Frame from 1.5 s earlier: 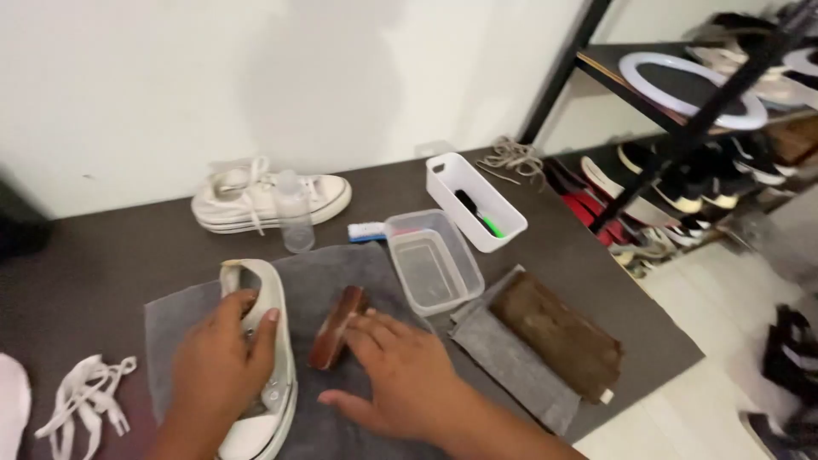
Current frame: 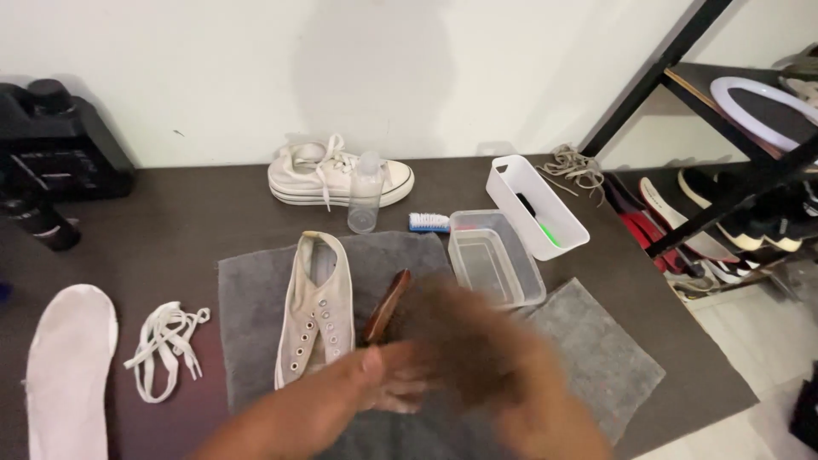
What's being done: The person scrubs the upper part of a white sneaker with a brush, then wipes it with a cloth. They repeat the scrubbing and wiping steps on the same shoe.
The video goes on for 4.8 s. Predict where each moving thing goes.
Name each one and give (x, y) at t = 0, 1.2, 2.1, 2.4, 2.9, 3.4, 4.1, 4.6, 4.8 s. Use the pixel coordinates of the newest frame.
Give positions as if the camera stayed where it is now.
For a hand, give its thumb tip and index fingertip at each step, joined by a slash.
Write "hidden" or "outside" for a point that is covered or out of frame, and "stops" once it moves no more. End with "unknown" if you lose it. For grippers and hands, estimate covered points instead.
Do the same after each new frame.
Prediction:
brown cloth: (458, 342) (431, 412) (468, 368) (413, 381) (423, 316) (331, 206) (360, 261) (378, 293) (362, 310)
left hand: (368, 353)/(427, 349) (483, 437)/(490, 436) (356, 376)/(389, 283) (336, 339)/(367, 266) (319, 238)/(317, 257) (319, 245)/(331, 249) (325, 246)/(328, 243) (325, 251)/(328, 253) (325, 254)/(330, 249)
right hand: (474, 390)/(450, 299) (454, 388)/(432, 376) (487, 363)/(467, 340) (403, 413)/(393, 369) (454, 284)/(454, 246) (357, 229)/(353, 191) (353, 273)/(336, 250) (351, 324)/(329, 298) (350, 346)/(325, 330)

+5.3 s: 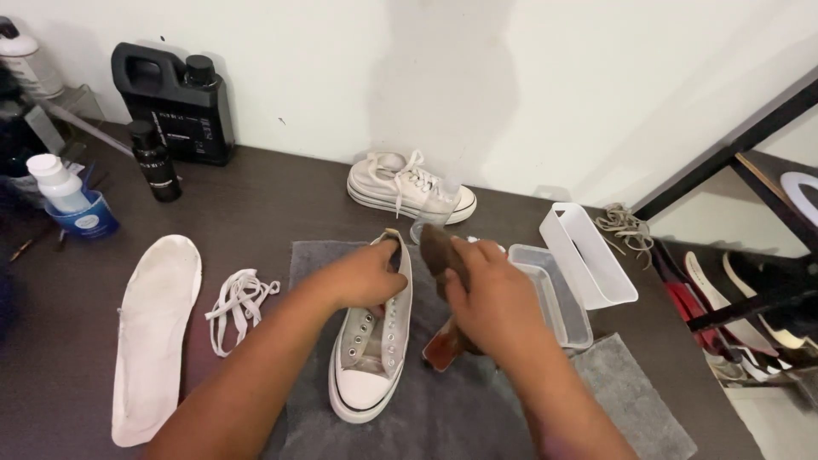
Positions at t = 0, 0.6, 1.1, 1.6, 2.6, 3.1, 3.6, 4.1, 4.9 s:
unlaced white sneaker: (374, 328) (366, 331) (369, 334) (372, 332) (377, 334) (376, 333) (376, 332) (373, 333) (378, 357)
wooden shoe brush: (442, 348) (442, 348) (442, 348) (442, 348) (442, 348) (442, 348) (482, 354) (464, 314) (477, 298)
brown cloth: (444, 266) (400, 317) (436, 381) (419, 257) (659, 413) (613, 394) (633, 401) stops
left hand: (399, 278)/(399, 276) (383, 279)/(400, 254) (393, 283)/(405, 262) (397, 282)/(400, 259) (391, 285)/(413, 283) (391, 286)/(413, 279) (389, 287)/(409, 274) (393, 284)/(402, 262) (409, 326)/(450, 309)
right hand: (451, 274)/(456, 240) (387, 348)/(405, 332) (432, 347)/(425, 349) (406, 275)/(417, 258) (650, 429)/(678, 416) (587, 398)/(608, 380) (441, 406)/(477, 329) (444, 365)/(457, 286) (424, 362)/(454, 289)

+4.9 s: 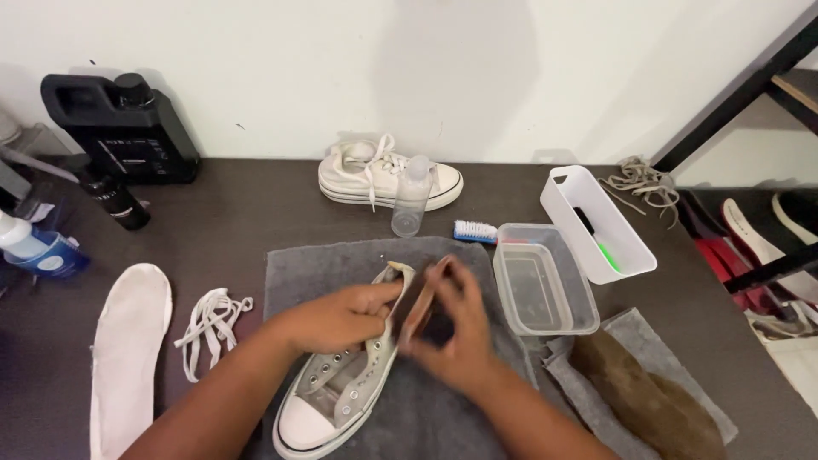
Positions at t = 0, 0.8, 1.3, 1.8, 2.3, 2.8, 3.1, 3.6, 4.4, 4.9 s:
wooden shoe brush: (419, 304) (410, 339) (407, 347) (426, 315) (431, 293) (407, 344) (554, 319) (553, 292) (536, 292) (546, 272)
left hand: (381, 329)/(426, 305) (384, 333)/(431, 297) (383, 335)/(428, 301) (383, 335)/(420, 320) (380, 339)/(427, 309) (379, 338)/(431, 307) (377, 334)/(430, 297) (378, 337)/(420, 288) stops
right hand: (400, 366)/(424, 285) (401, 399)/(411, 303) (395, 392)/(416, 301) (402, 351)/(431, 279) (399, 344)/(433, 271) (385, 411)/(411, 315) (512, 394)/(573, 268) (530, 324)/(563, 259) (524, 324)/(530, 261) (526, 313)/(540, 246)

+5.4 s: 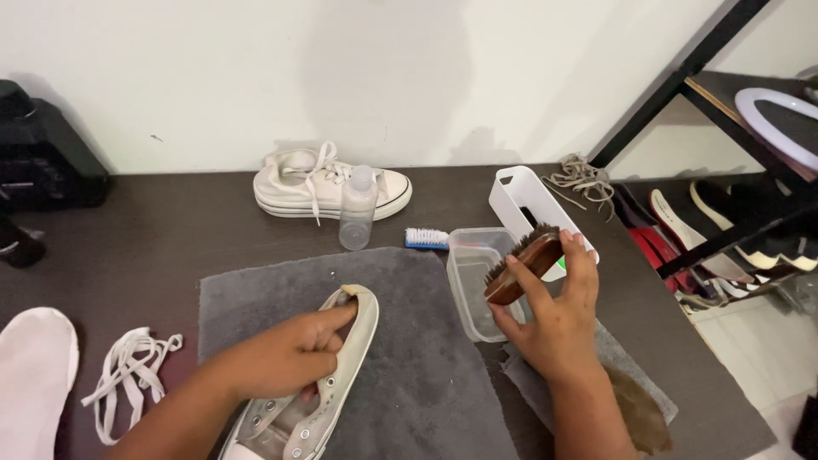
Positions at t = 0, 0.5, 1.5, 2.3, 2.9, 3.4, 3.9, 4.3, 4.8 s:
right hand: (495, 298)/(510, 260) (486, 305)/(507, 262) (485, 308)/(507, 262) (484, 310)/(507, 260) (484, 310)/(505, 261) (483, 310)/(505, 261) (482, 310)/(504, 261) (487, 304)/(510, 262) (496, 293)/(522, 264)

